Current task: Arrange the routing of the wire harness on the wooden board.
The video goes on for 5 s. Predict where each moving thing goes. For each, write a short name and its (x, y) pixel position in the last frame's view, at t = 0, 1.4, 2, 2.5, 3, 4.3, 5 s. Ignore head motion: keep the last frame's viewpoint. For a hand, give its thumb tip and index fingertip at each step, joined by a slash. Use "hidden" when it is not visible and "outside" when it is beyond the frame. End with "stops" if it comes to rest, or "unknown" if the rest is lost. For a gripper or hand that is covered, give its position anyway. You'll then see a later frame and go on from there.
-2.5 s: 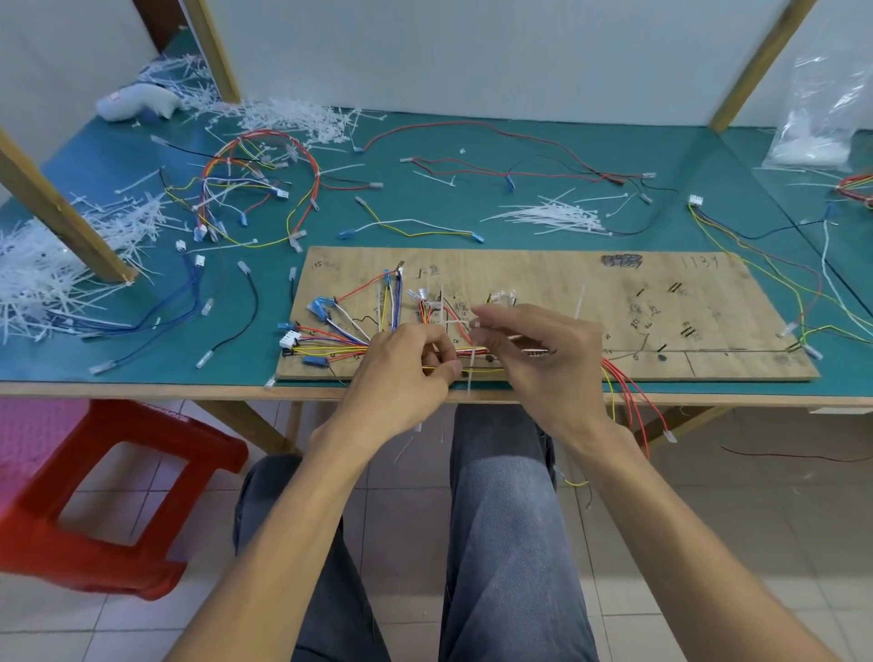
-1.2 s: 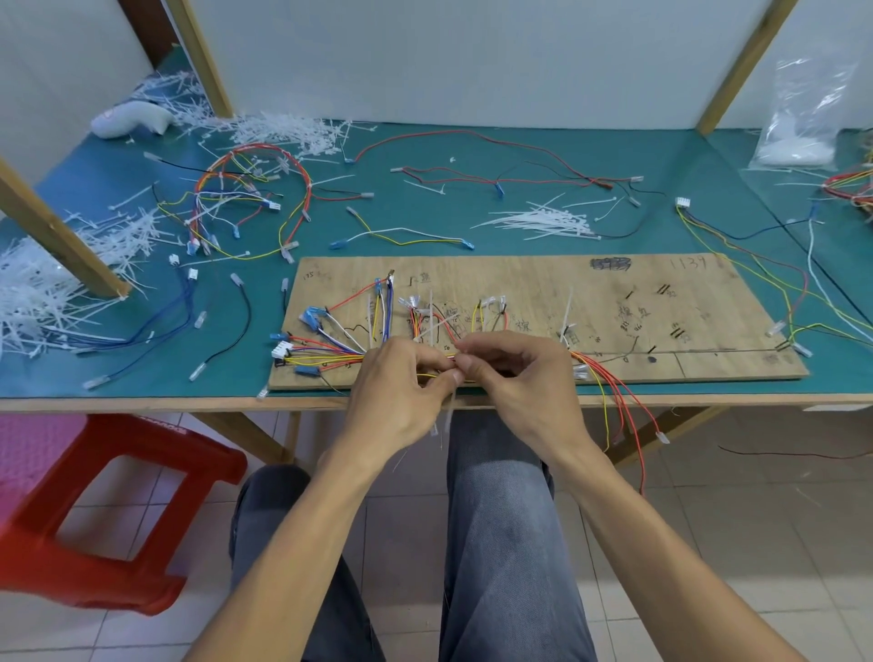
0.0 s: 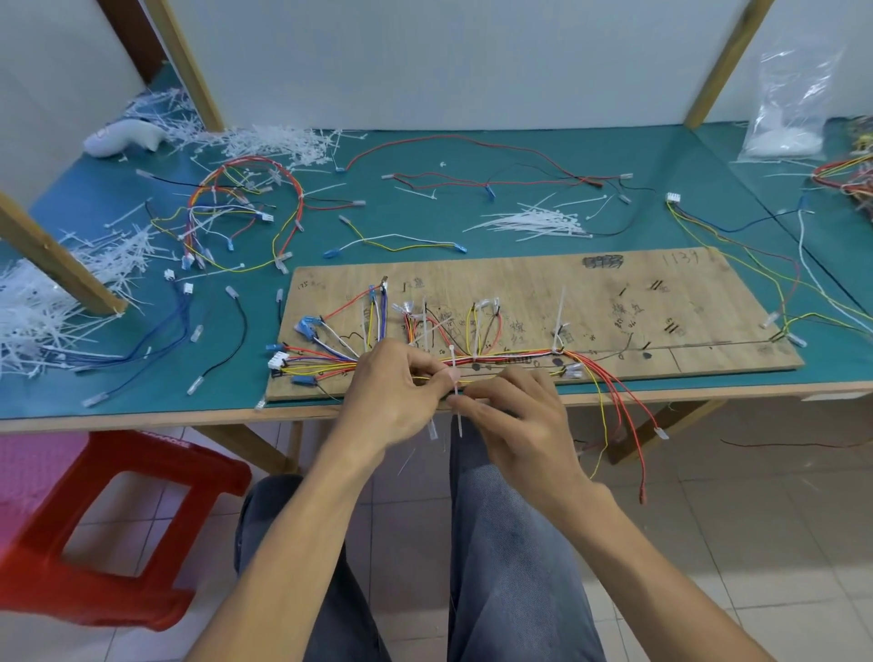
white cable tie: (456, 388) (454, 380) (453, 374) (445, 363) (446, 368) (446, 353) (459, 363)
left hand: (451, 369)/(451, 383) (447, 375)/(461, 371) (448, 375)/(463, 370) (456, 353)/(451, 366) (449, 355)/(446, 362) (420, 331)/(425, 313) (384, 343)/(387, 345)
right hand: (478, 394)/(459, 390) (460, 372)/(460, 397) (461, 365)/(457, 365) (453, 373)/(447, 370) (455, 374)/(449, 368) (459, 376)/(452, 376) (467, 375)/(467, 367)

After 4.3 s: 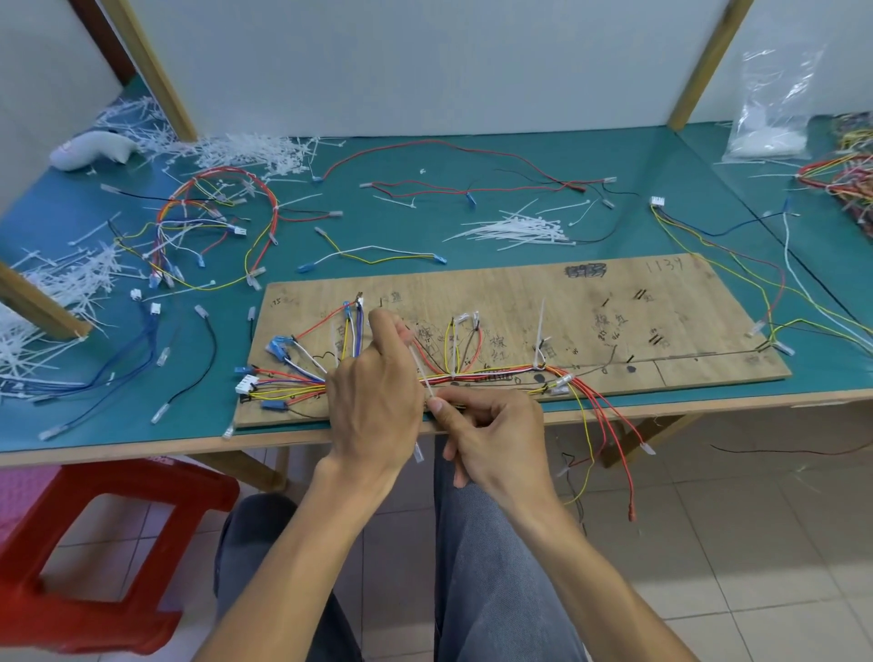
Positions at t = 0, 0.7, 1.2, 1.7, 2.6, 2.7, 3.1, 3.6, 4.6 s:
wooden routing board: (510, 336) (510, 336) (510, 336) (510, 336) (462, 344) (444, 346) (400, 348) (393, 353) (393, 353)
multicolored wire harness: (439, 374) (425, 381) (420, 380) (422, 381) (370, 389) (350, 391) (300, 392) (284, 399) (302, 396)
white cable tie: (421, 374) (437, 383) (321, 372) stops
left hand: (394, 352)/(398, 333) (353, 368)/(358, 369) (360, 386)/(361, 380) (349, 374)/(350, 376) (279, 387)/(286, 384) (262, 387)/(269, 383) (224, 390)/(228, 378) (426, 367)/(440, 347) (409, 382)/(452, 355)
right hand: (436, 397)/(429, 398) (443, 396)/(445, 387) (498, 365)/(497, 357) (538, 355)/(539, 356) (505, 359)/(488, 356) (488, 361)/(469, 359) (444, 360)/(427, 361) (465, 408)/(480, 405) (509, 372)/(528, 372)

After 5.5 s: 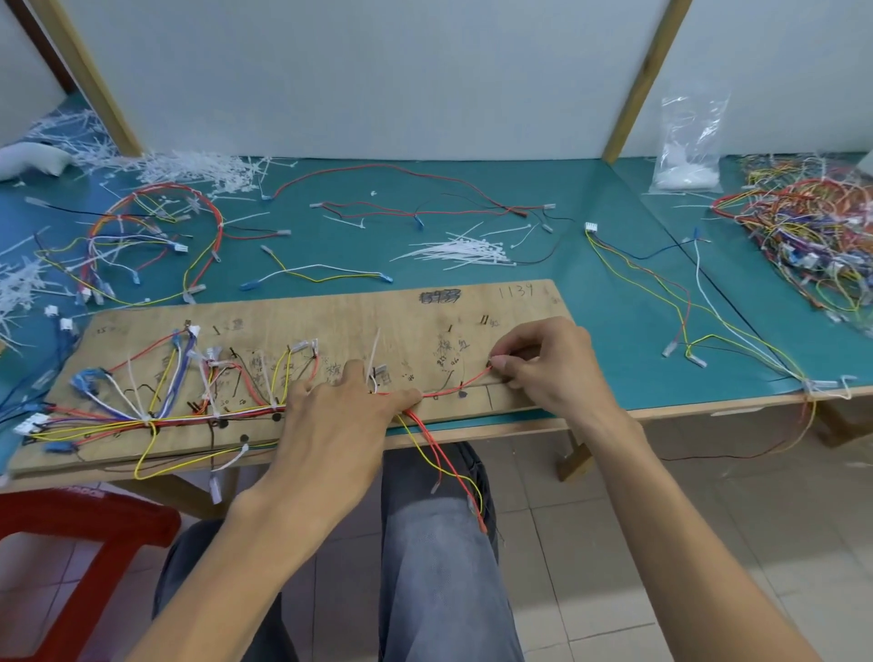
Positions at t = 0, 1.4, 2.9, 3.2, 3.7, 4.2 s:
left hand: (360, 413)/(416, 371) (373, 412)/(431, 372) (373, 429)/(443, 373) (385, 421)/(452, 367) stops
right hand: (495, 361)/(493, 361) (460, 482)/(464, 468) (481, 303)/(485, 296) (481, 303)/(482, 299) (503, 336)/(506, 349) (438, 478)/(435, 475)

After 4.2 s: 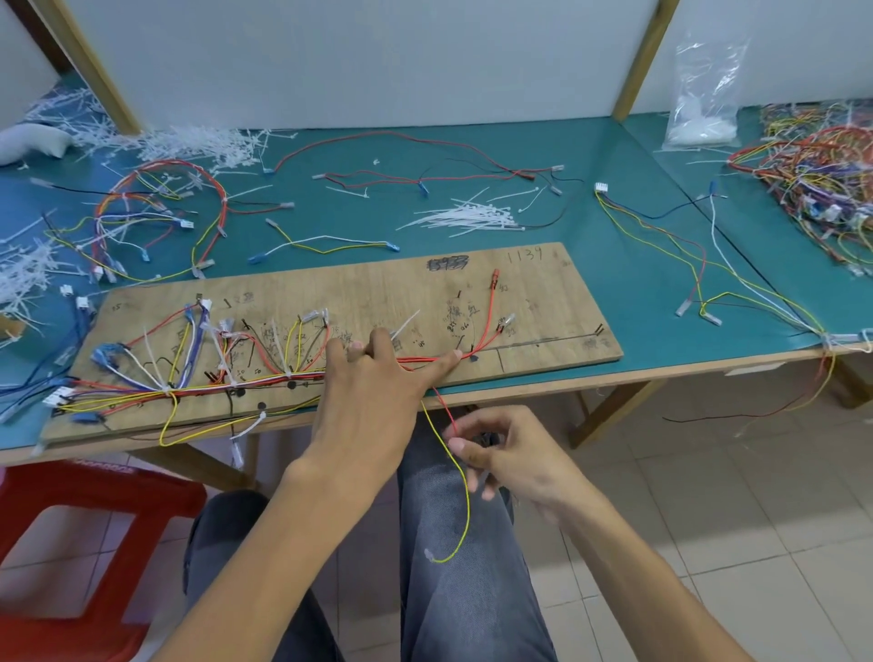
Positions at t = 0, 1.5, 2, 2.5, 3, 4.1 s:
left hand: (398, 379)/(464, 332) (404, 393)/(463, 329) (398, 402)/(454, 331) (386, 427)/(400, 340) (392, 428)/(390, 344) (449, 422)/(476, 351)
right hand: (452, 441)/(448, 438) (477, 262)/(490, 281) (452, 274)/(458, 279) (428, 326)/(452, 285) (459, 360)/(457, 332) (607, 395)/(578, 363)

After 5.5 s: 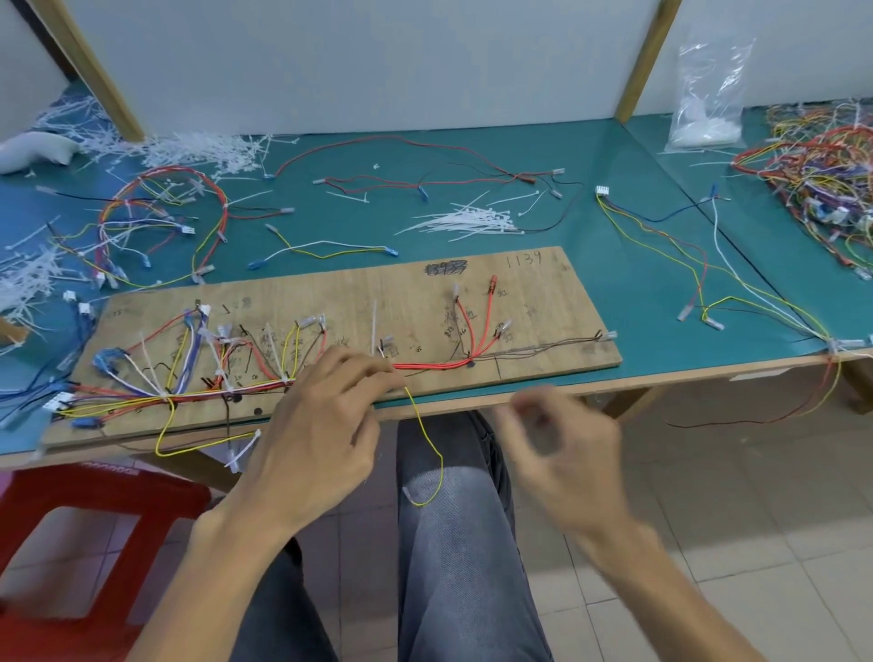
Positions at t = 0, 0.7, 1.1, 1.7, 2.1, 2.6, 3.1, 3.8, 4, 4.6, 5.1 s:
white cable tie: hidden hidden hidden hidden hidden hidden hidden hidden hidden (501, 237) (522, 227)
left hand: (358, 415)/(398, 384) (422, 428)/(454, 360) (429, 437)/(455, 353) (430, 443)/(464, 353) (429, 446)/(466, 361) (432, 422)/(463, 352) (451, 364)/(445, 344) (466, 368)/(441, 348) (466, 367)/(444, 352) (473, 368)/(435, 355) (474, 364)/(438, 356)
right hand: (504, 407)/(509, 402) (594, 348)/(586, 368) (593, 328)/(599, 325) (603, 330)/(605, 319) (602, 330)/(598, 319) (606, 334)/(599, 329) (617, 345)/(601, 322) (530, 222)/(525, 224) (515, 228)/(513, 224) (531, 237)/(527, 232) (556, 236)/(536, 223)

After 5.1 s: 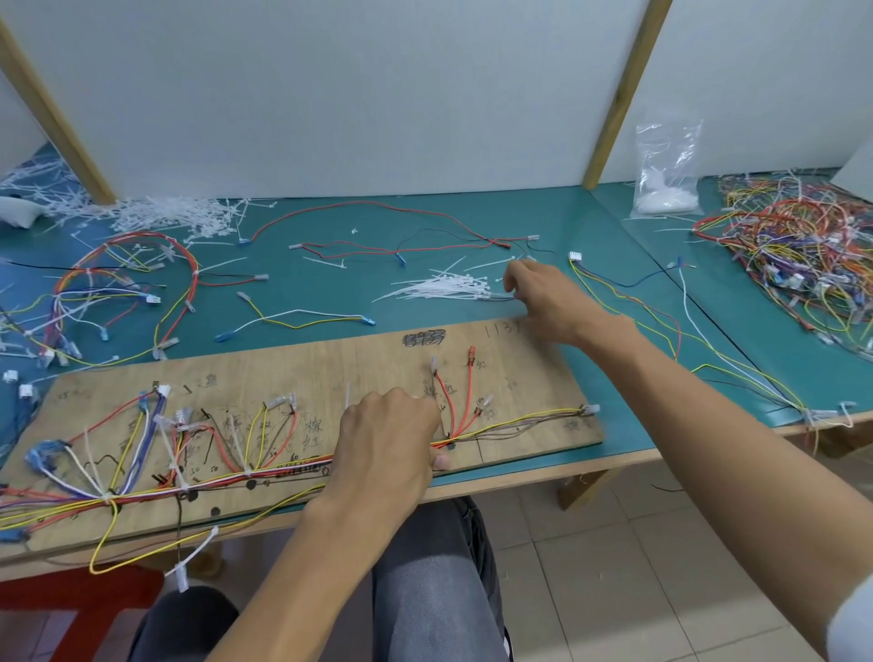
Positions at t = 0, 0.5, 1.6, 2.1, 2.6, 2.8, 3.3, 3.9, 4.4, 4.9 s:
white cable tie: (499, 295) (494, 321) (467, 371) (446, 408) (447, 434) (451, 457) (447, 421) stops
left hand: (454, 446)/(415, 441) (460, 424)/(420, 412) (435, 450)/(422, 441) (423, 435)/(415, 435) (446, 477)/(450, 459) (447, 466)/(450, 460) (454, 461)/(454, 460) (456, 428)/(413, 409) (456, 424)/(409, 409) (455, 426)/(443, 431)
right hand: (533, 304)/(513, 291) (561, 359)/(515, 347) (460, 374)/(460, 384) (442, 402)/(442, 395) (445, 412)/(444, 415) (441, 418)/(441, 422) (439, 420)/(441, 419) (448, 419)/(447, 413) stops

